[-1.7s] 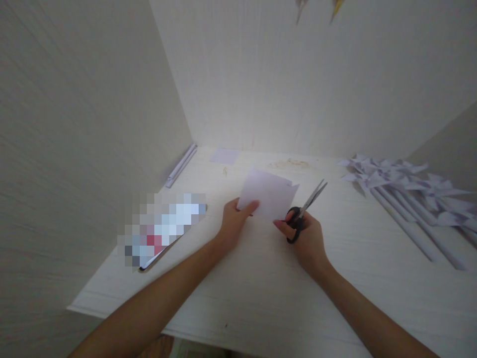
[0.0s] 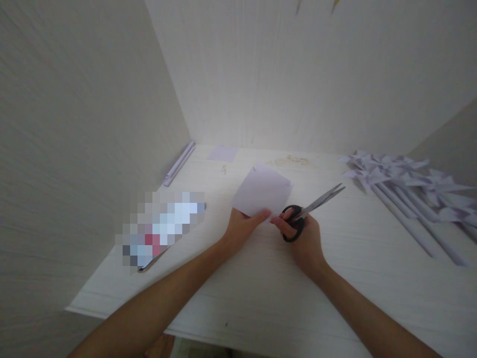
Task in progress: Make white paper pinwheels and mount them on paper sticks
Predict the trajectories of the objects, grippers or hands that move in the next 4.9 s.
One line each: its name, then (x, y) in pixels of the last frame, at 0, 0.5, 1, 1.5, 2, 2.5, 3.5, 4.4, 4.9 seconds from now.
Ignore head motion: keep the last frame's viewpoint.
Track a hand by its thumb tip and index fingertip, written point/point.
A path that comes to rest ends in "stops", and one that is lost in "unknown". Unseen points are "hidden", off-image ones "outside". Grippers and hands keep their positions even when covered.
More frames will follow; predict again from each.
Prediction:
black-handled scissors: (306, 211) (296, 208) (269, 234) (269, 233) (269, 232) (269, 232) (318, 207) (298, 212) (304, 210)
white paper square for pinwheel: (262, 192) (246, 185) (230, 181) (231, 182) (231, 181) (229, 180) (270, 190) (255, 191) (258, 195)
left hand: (270, 209)/(267, 207) (258, 200)/(253, 199) (246, 190)/(244, 189) (248, 191)/(246, 191) (247, 191)/(245, 189) (244, 190)/(240, 187) (262, 205)/(261, 204) (266, 207)/(260, 197) (269, 211)/(264, 200)
right hand: (272, 217)/(284, 220) (275, 214)/(277, 226) (258, 240)/(279, 263) (257, 238)/(278, 262) (257, 238)/(278, 262) (257, 239)/(277, 260) (285, 210)/(295, 212) (268, 224)/(281, 220) (271, 216)/(283, 219)

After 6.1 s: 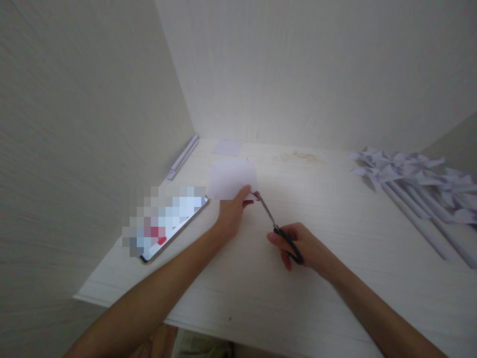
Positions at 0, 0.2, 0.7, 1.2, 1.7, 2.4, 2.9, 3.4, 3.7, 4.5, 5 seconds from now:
black-handled scissors: (277, 228) (276, 228) (276, 228) (275, 228) (277, 218) (291, 185) (278, 158) (274, 160) (275, 159) stops
white paper square for pinwheel: (232, 179) (232, 179) (234, 180) (234, 179) (231, 179) (237, 180) (250, 184) (251, 186) (250, 184) (260, 191) (256, 191)
left hand: (251, 186)/(252, 187) (250, 186)/(251, 186) (252, 187)/(250, 185) (252, 186)/(251, 185) (249, 185)/(251, 188) (255, 191)/(256, 194) (263, 202)/(264, 208) (264, 202)/(264, 209) (264, 200)/(264, 208) (271, 204)/(269, 206) (267, 204)/(261, 199)
right hand: (265, 235)/(287, 265) (265, 236)/(286, 263) (265, 235)/(285, 262) (264, 236)/(285, 261) (267, 231)/(278, 245) (294, 195)/(293, 197) (283, 161)/(284, 161) (282, 165)/(281, 163) (285, 163)/(282, 161) (276, 209)/(274, 220) (274, 221)/(275, 226)

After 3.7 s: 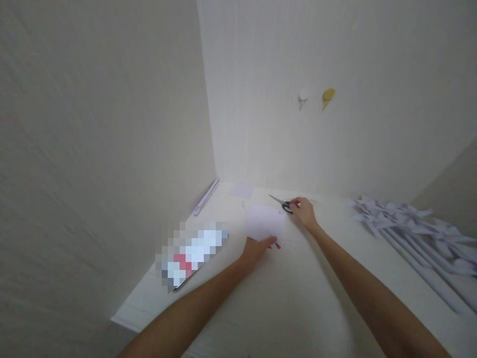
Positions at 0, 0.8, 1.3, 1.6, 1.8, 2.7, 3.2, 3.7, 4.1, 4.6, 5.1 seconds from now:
white paper square for pinwheel: (265, 223) (273, 230) (270, 230) (271, 231) (274, 231) (285, 236) (280, 230) (275, 227) (276, 227) (281, 230) (282, 238)
left hand: (276, 237)/(276, 245) (282, 242)/(280, 244) (279, 241)/(274, 237) (282, 244)/(277, 238) (284, 245)/(280, 241) (287, 250)/(284, 237) (286, 244)/(285, 247) (280, 240)/(278, 233) (281, 240)/(279, 232) (275, 234)/(274, 233) (286, 251)/(282, 241)
right hand: (291, 206)/(289, 204) (287, 246)/(285, 257) (286, 257)/(287, 261) (283, 255)/(287, 264) (285, 254)/(291, 264) (304, 239)/(304, 244) (286, 246)/(284, 263) (281, 256)/(283, 260) (282, 256)/(282, 262) (284, 254)/(287, 263) (304, 239)/(306, 244)

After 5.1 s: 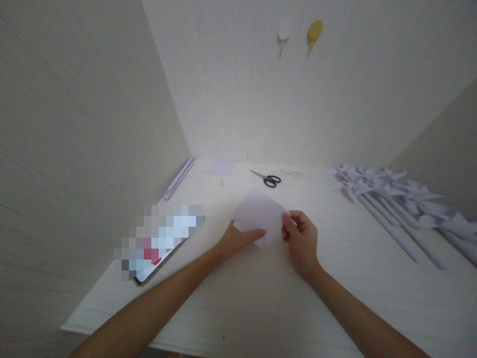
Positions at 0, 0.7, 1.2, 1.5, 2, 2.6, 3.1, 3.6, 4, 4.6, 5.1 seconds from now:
white paper square for pinwheel: (260, 215) (255, 207) (250, 205) (250, 205) (253, 206) (262, 203) (260, 208) (254, 204) (254, 204) (259, 209) (256, 202)
left hand: (264, 228)/(260, 218) (260, 220)/(258, 218) (256, 216)/(250, 209) (257, 217)/(252, 209) (259, 220)/(256, 212) (250, 210)/(251, 210) (265, 227)/(263, 215) (260, 220)/(259, 209) (260, 221)/(258, 208) (265, 225)/(260, 212) (246, 206)/(247, 205)
right hand: (283, 214)/(285, 219) (263, 227)/(265, 240) (259, 235)/(263, 237) (261, 236)/(263, 237) (259, 234)/(265, 242) (267, 224)/(271, 234) (271, 220)/(272, 228) (258, 235)/(259, 238) (259, 235)/(258, 237) (258, 237)/(259, 242) (262, 228)/(267, 236)

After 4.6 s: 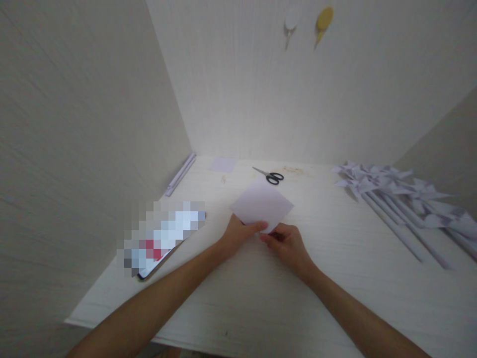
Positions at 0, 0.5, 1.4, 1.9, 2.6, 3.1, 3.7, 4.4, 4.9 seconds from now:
white paper square for pinwheel: (262, 206) (259, 199) (262, 206) (265, 205) (260, 212) (256, 210) (261, 212) (266, 213) (267, 216)
left hand: (268, 223)/(263, 209) (249, 203)/(250, 202) (261, 218)/(262, 216) (262, 215)/(262, 214) (262, 221)/(261, 210) (258, 211)/(254, 208) (260, 216)/(261, 216) (266, 222)/(267, 221) (264, 221)/(266, 220)
right hand: (260, 235)/(261, 239) (265, 225)/(269, 234) (287, 209)/(291, 209) (262, 230)/(262, 235) (285, 211)/(283, 215) (281, 217)/(284, 221) (270, 229)/(265, 229) (273, 222)/(268, 221) (274, 221)/(276, 223)

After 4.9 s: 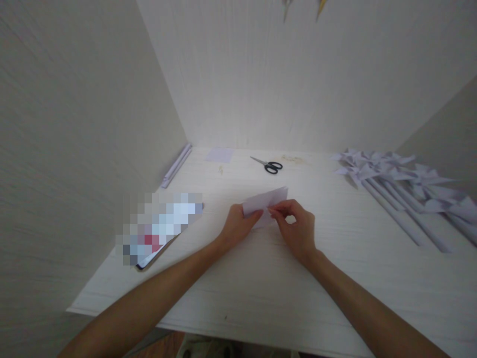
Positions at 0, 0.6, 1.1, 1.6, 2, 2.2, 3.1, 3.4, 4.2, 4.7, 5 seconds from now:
white paper square for pinwheel: (265, 205) (266, 205) (265, 203) (265, 203) (266, 206) (262, 210) (261, 216) (261, 211) (255, 204) stops
left hand: (262, 210)/(264, 209) (265, 212)/(267, 215) (264, 209)/(267, 210) (261, 207)/(264, 213) (264, 209)/(268, 207) (262, 213)/(261, 210) (260, 217)/(253, 223) (258, 211)/(254, 214) (254, 204)/(251, 204) (258, 205)/(254, 209) (259, 206)/(255, 211)
right hand: (272, 210)/(274, 211) (271, 210)/(272, 212) (269, 209)/(288, 187) (266, 209)/(281, 193) (269, 207)/(284, 195) (268, 210)/(281, 195) (265, 216)/(274, 200) (271, 208)/(281, 195) (265, 218)/(264, 216) (266, 209)/(267, 214) (267, 208)/(267, 213)

